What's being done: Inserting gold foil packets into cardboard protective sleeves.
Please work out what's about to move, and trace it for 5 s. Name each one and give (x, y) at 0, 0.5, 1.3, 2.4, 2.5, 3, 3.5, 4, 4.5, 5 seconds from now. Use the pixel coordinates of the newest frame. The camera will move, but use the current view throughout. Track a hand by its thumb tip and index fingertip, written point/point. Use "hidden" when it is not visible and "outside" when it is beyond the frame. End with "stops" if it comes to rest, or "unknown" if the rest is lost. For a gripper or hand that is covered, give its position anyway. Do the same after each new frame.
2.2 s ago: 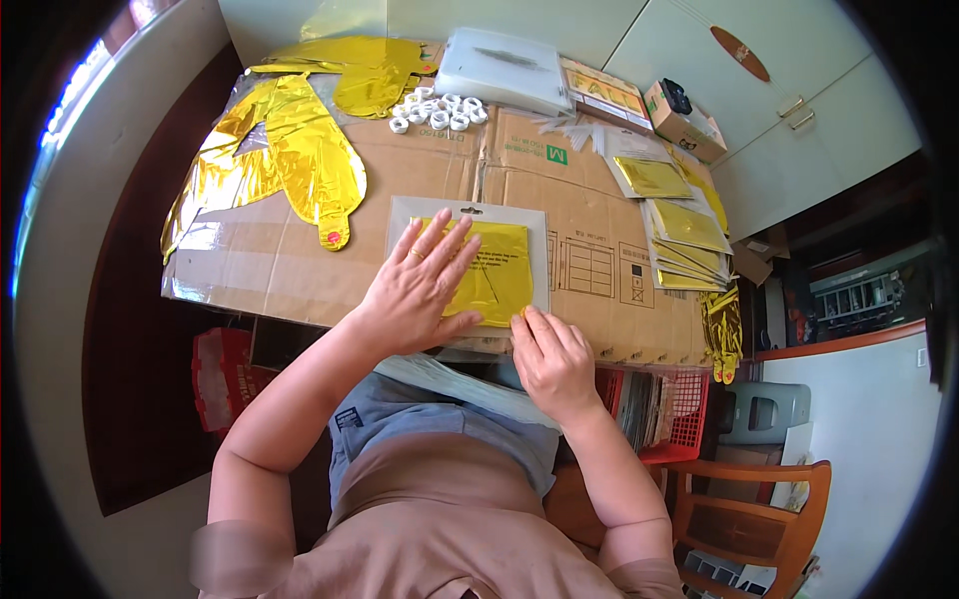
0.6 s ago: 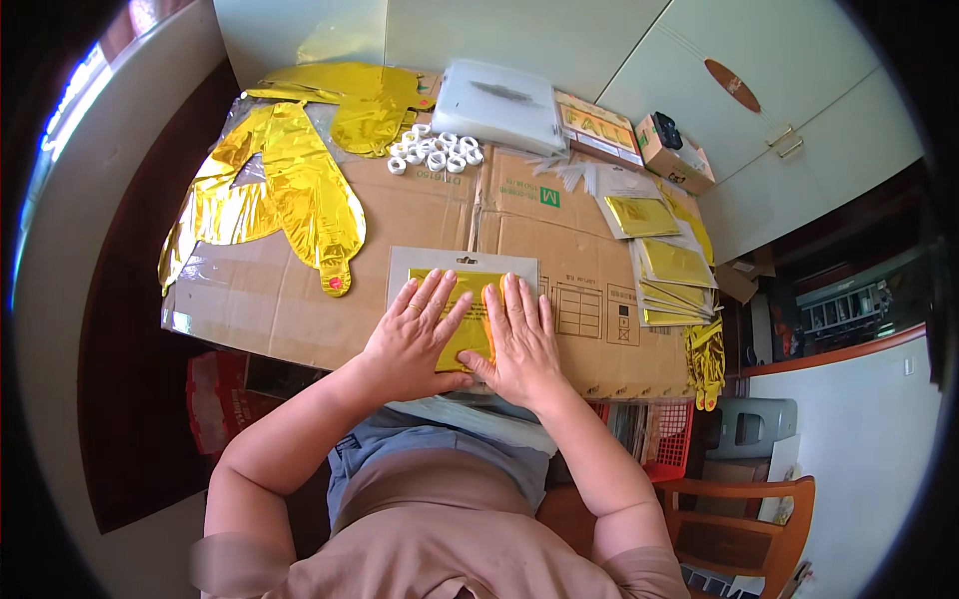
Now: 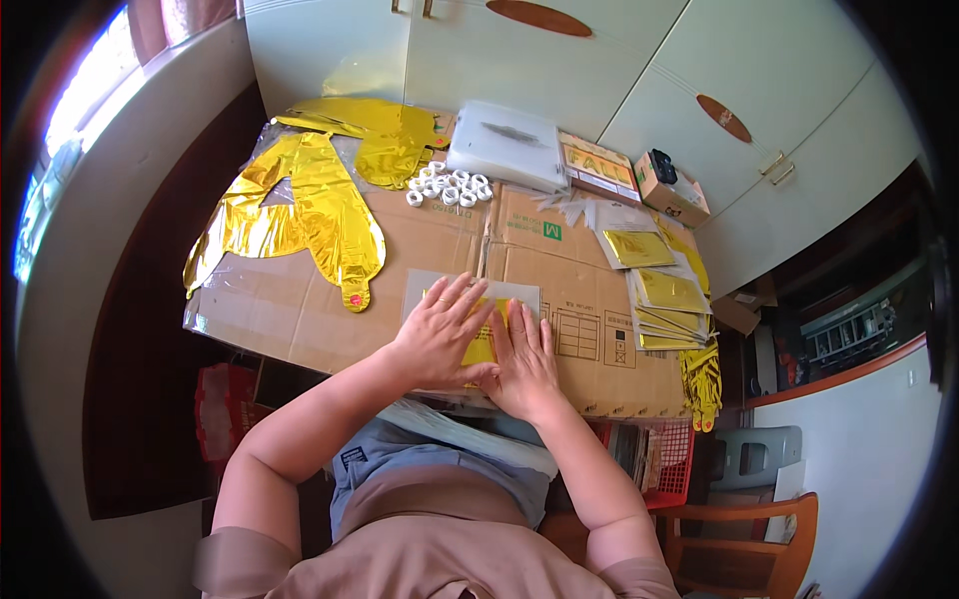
thin clear plastic straw: hidden hidden hidden hidden hidden (522, 420) (527, 407) (529, 386) (532, 362) (532, 360)
left hand: (493, 368)/(485, 298) (490, 364)/(485, 296) (461, 395)/(488, 343) (474, 404)/(492, 343) (473, 403)/(487, 349) (462, 402)/(467, 371) (466, 388)/(462, 379) (467, 390)/(461, 380) (467, 395)/(464, 381) (461, 404)/(463, 383)

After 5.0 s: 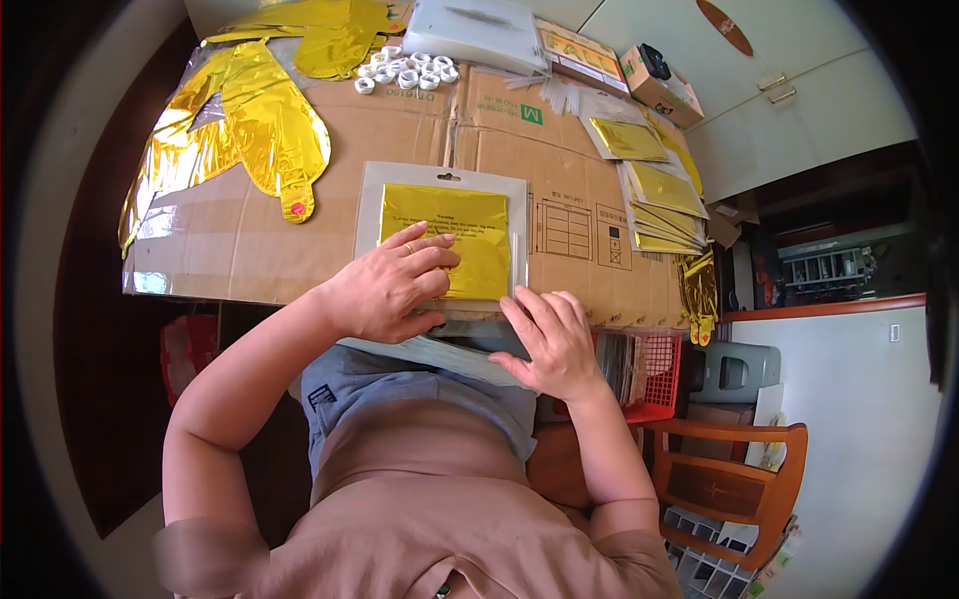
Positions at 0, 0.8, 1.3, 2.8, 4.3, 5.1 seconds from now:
clear sleeve with square gold foil packet: (445, 237) (440, 244) (431, 239) (431, 242) (479, 292) (777, 369)
left hand: (434, 318)/(435, 293) (376, 321)/(360, 316) (370, 307)/(352, 316) (444, 298)/(438, 226) (386, 332)/(399, 343) outside
right hand: (507, 341)/(509, 302) (513, 310)/(518, 302) (504, 292)/(532, 298) (449, 236)/(471, 187) (544, 344)/(550, 309) (762, 408)/(768, 394)

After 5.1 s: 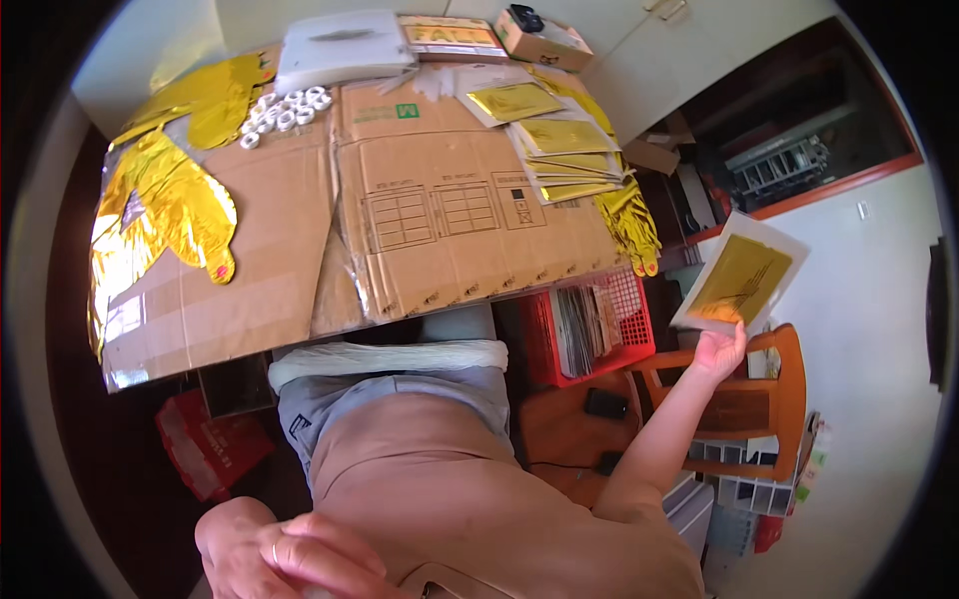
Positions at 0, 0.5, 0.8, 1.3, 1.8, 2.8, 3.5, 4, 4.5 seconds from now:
clear sleeve with square gold foil packet: (740, 277) (650, 316) (608, 319) hidden hidden hidden hidden hidden hidden
right hand: (737, 320)/(739, 304) (657, 332)/(665, 326) (603, 351)/(609, 349) (485, 349)/(483, 328) (438, 348)/(439, 320) outside outside outside (648, 594)/outside

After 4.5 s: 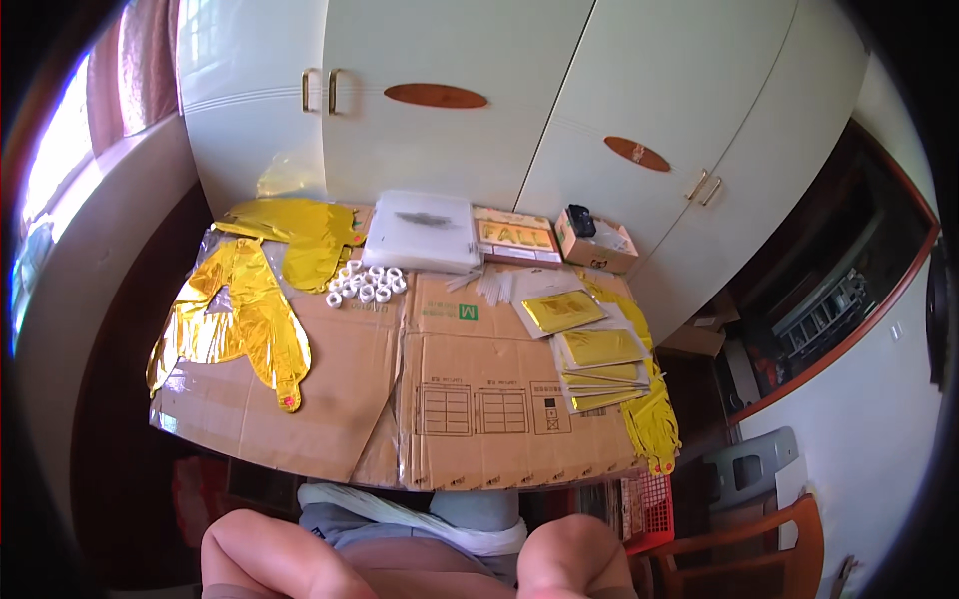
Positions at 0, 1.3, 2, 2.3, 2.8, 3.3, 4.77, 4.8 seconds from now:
FALL card sleeve with narrow gold foil packet: (557, 304) (550, 298) (519, 316) (431, 380) (397, 383) (397, 383) (389, 402) (390, 404)
bunch of clear plastic straws: (493, 285) (493, 285) (493, 285) (493, 285) (480, 285) (470, 281) stops
left hand: outside (533, 570)/(616, 527) (533, 594)/(624, 574) outside (506, 569)/(656, 550) (487, 555)/(594, 512) (364, 427)/(372, 407) (360, 428)/(368, 408)
right hand: outside (541, 333)/(537, 301) (559, 363)/(556, 335) (427, 455)/(422, 424) (491, 292)/(499, 281) (495, 291)/(496, 285) (474, 439)/(477, 415) (485, 429)/(489, 406)

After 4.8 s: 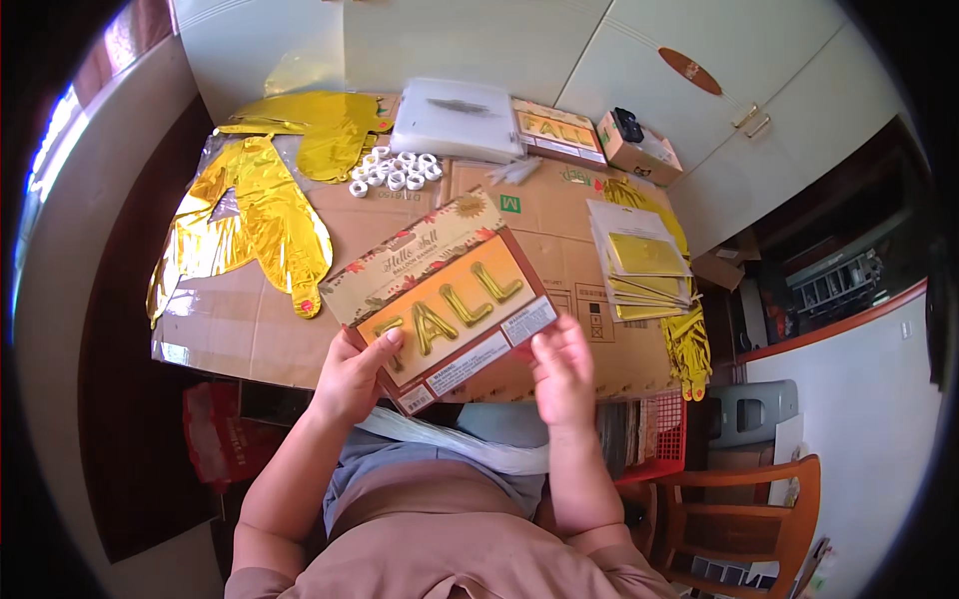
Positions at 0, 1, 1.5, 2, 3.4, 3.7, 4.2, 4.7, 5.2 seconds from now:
FALL card sleeve with narrow gold foil packet: (439, 299) (428, 295) (449, 307) (433, 288) (450, 311) (436, 316) (440, 325) stops
left hand: (396, 330)/(404, 306) (376, 334)/(374, 306) (402, 338)/(393, 303) (374, 312)/(366, 266) (373, 322)/(335, 260) (360, 329)/(323, 262) (362, 330)/(323, 262) (450, 329)/(481, 294) (476, 337)/(501, 323)
right hand: (538, 333)/(541, 307) (517, 339)/(515, 331) (430, 411)/(433, 384) (515, 320)/(523, 292) (527, 378)/(537, 359) (517, 387)/(526, 370) (517, 385)/(524, 381) (510, 368)/(519, 366) (512, 370)/(521, 365)

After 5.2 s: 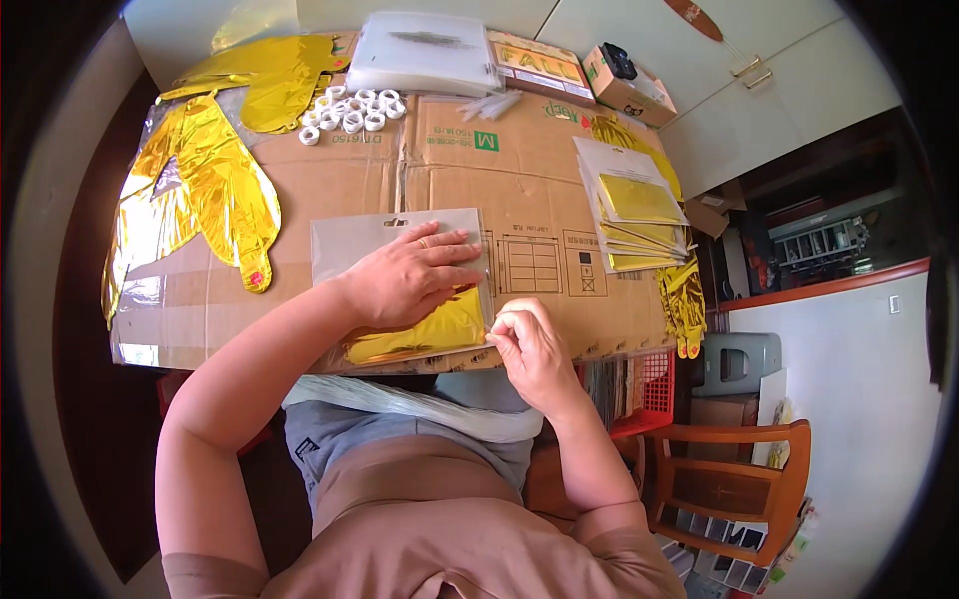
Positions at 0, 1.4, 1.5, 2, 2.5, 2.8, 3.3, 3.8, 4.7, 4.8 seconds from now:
left hand: (449, 295)/(477, 277) (454, 289)/(480, 272) (456, 291)/(483, 272) (454, 292)/(481, 271) (462, 293)/(484, 272) (462, 291)/(485, 271) (462, 292)/(486, 270) (448, 289)/(453, 277) (383, 359)/(380, 329) (381, 354)/(371, 336)
right hand: (492, 332)/(502, 327) (454, 345)/(466, 335) (458, 347)/(465, 342) (433, 354)/(439, 328) (417, 380)/(411, 371) (381, 366)/(382, 340) (388, 401)/(378, 382) (467, 363)/(475, 331) (475, 358)/(479, 337) (480, 358)/(484, 343)

